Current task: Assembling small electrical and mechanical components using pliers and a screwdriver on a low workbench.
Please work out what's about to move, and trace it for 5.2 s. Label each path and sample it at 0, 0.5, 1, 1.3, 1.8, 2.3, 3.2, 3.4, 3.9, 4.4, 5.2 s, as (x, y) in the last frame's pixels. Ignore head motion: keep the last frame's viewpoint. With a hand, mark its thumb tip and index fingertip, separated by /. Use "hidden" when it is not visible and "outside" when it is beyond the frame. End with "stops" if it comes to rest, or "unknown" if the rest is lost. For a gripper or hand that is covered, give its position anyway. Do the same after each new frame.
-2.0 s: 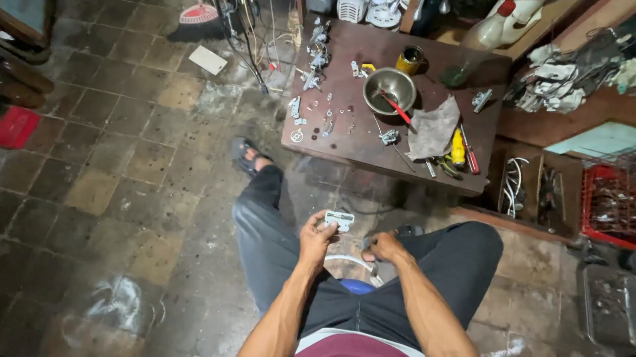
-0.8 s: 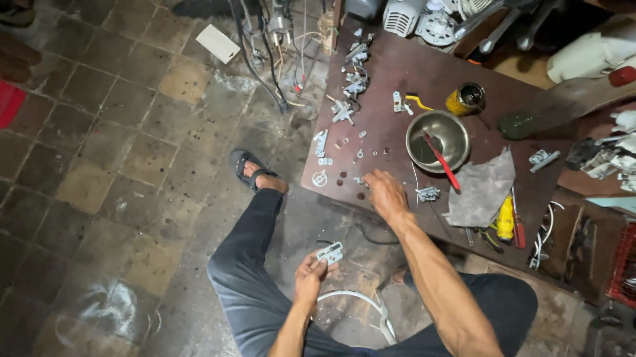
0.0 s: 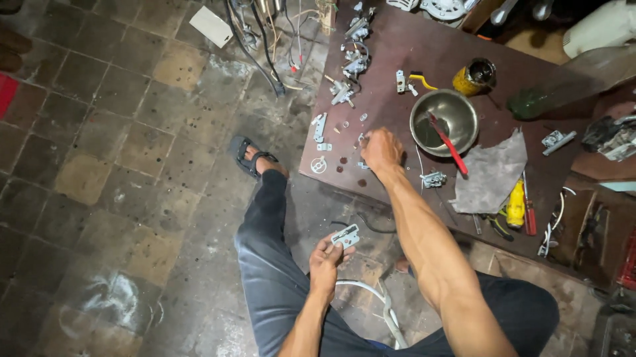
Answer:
slotted grey metal plate: (346, 237) (346, 237) (370, 241) (380, 248) (387, 250) (380, 251) (343, 233) (343, 233) (342, 227) (366, 224) (368, 226)
left hand: (339, 246)/(338, 235) (338, 247)/(339, 236) (363, 254)/(359, 237) (368, 261)/(366, 243) (381, 267)/(375, 246) (380, 263)/(370, 245) (342, 241)/(334, 233) (342, 241)/(334, 233) (339, 239)/(334, 229) (365, 237)/(358, 226) (363, 236)/(358, 225)
right hand: (366, 149)/(365, 144) (363, 144)/(366, 146) (378, 250)/(379, 248) (383, 267)/(379, 261) (393, 266)/(393, 261) (388, 265)/(388, 259) (384, 192)/(384, 186) (386, 192)/(386, 187) (351, 133)/(338, 125) (371, 240)/(368, 231) (380, 234)/(378, 219)

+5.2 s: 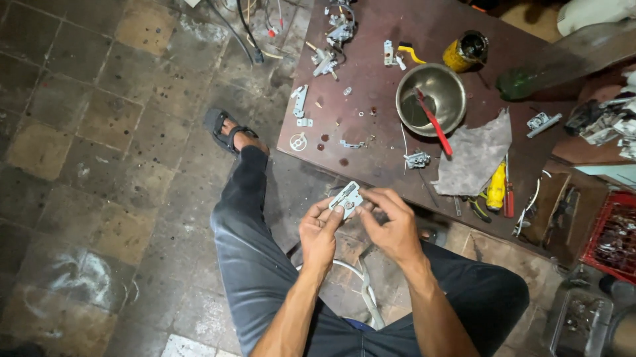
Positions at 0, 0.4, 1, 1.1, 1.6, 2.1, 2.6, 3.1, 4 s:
slotted grey metal plate: (347, 199) (344, 196) (351, 196) (353, 196) (355, 197) (355, 197) (355, 197) (348, 196) (337, 184)
left hand: (341, 209)/(336, 198) (338, 205)/(334, 194) (347, 208)/(338, 195) (350, 208)/(341, 195) (353, 210)/(344, 197) (354, 209)/(344, 196) (352, 209)/(344, 196) (333, 201)/(337, 193) (320, 192)/(325, 186)
right hand: (359, 208)/(357, 192) (352, 208)/(352, 196) (359, 206)/(360, 200) (361, 206)/(361, 202) (363, 208)/(363, 203) (362, 207)/(363, 205) (365, 207)/(363, 208) (370, 167)/(372, 160) (353, 150)/(355, 145)

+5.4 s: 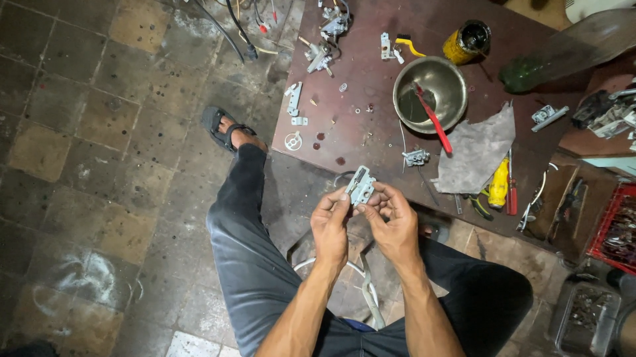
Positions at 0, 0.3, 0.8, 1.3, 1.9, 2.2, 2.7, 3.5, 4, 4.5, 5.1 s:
left hand: (343, 197)/(345, 189) (347, 198)/(349, 189) (351, 199)/(352, 190) (353, 202)/(354, 192) (354, 203)/(356, 194) (354, 204)/(356, 194) (354, 204)/(355, 194) (362, 209)/(357, 198) (361, 209)/(352, 198) (350, 205)/(339, 196) (350, 205)/(339, 195)
right hand: (358, 206)/(373, 182) (359, 207)/(375, 184) (360, 206)/(375, 184) (365, 207)/(381, 185) (372, 210)/(383, 188) (373, 211)/(385, 188) (372, 211)/(384, 186) (366, 217)/(380, 192) (375, 222)/(386, 194) (508, 172)/(510, 168) (401, 172)/(405, 174)

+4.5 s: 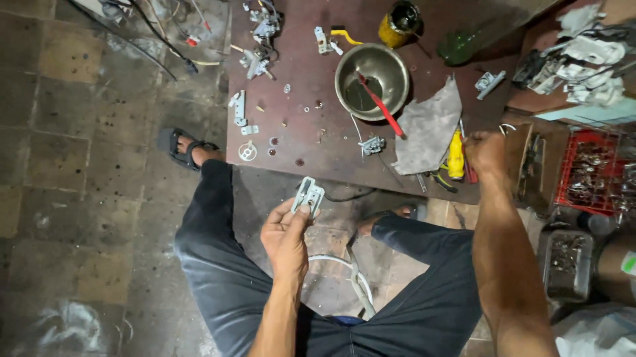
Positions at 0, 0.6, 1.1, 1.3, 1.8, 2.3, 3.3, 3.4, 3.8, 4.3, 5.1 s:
thin wire hook tool: (359, 135) (360, 136) (360, 138) (352, 139) (355, 150) (357, 158) (346, 235) (339, 238) (342, 243) (347, 244) (350, 244)
left hand: (307, 209)/(296, 201) (307, 208)/(296, 200) (305, 208)/(295, 200) (304, 208)/(295, 201) (306, 209)/(296, 201) (310, 211)/(300, 200) (321, 215)/(304, 204) (321, 215)/(303, 204) (325, 214)/(304, 202) (320, 219)/(304, 205) (321, 220)/(304, 204)
right hand: (467, 143)/(469, 138) (360, 164)/(365, 164) (359, 162)/(362, 164) (355, 165)/(360, 167) (359, 173)/(368, 163) (363, 182)/(372, 164) (329, 216)/(324, 222) (327, 218)/(320, 225) (330, 216)/(322, 224) (333, 226)/(333, 219) (334, 223)/(333, 218)

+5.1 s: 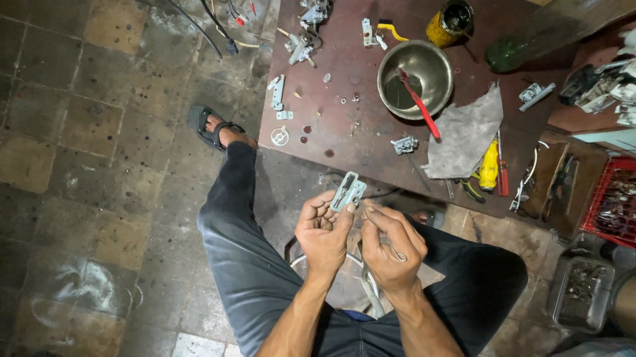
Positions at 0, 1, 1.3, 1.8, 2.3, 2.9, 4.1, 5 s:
slotted grey metal plate: (348, 191) (352, 194) (352, 193) (355, 196) (357, 197) (360, 200) (370, 204) (381, 199)
thin wire hook tool: (387, 239) (422, 244) (407, 243) (388, 241) (391, 217) (393, 193) (407, 188) (418, 182)
left hand: (351, 212)/(335, 194) (351, 214)/(337, 195) (351, 214)/(338, 195) (355, 216)/(341, 197) (363, 212)/(343, 194) (365, 217)/(353, 192) (364, 221)/(359, 194) (364, 214)/(365, 198)
right hand: (369, 216)/(370, 211) (387, 218)/(395, 213) (381, 221)/(382, 215) (371, 222)/(368, 216) (403, 202)/(392, 189) (370, 210)/(373, 191) (382, 211)/(385, 195) (395, 203)/(395, 188)

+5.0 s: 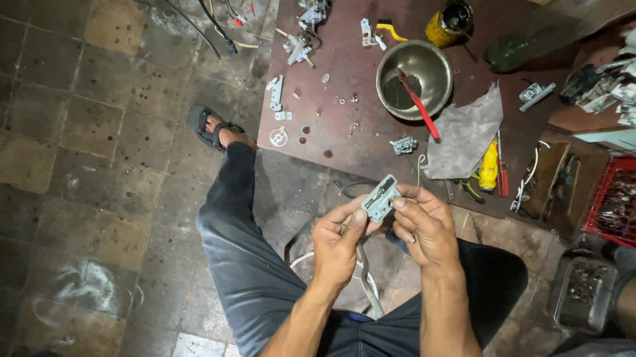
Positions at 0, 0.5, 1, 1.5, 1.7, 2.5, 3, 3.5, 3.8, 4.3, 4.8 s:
thin wire hook tool: (418, 181) (417, 182) (422, 181) (425, 185) (426, 185) (440, 201) (418, 211) (414, 210) (413, 208) (409, 205) (405, 204)
left hand: (364, 214)/(365, 198) (370, 214)/(367, 197) (382, 225)/(364, 192) (380, 228)/(365, 190) (378, 225)/(368, 193) (380, 231)/(378, 214) (371, 218)/(371, 218) stops
right hand: (395, 203)/(395, 188) (393, 204)/(395, 187) (395, 203)/(396, 188) (402, 207)/(402, 190) (401, 211)/(403, 193) (403, 223)/(412, 196) (383, 234)/(395, 201) stops

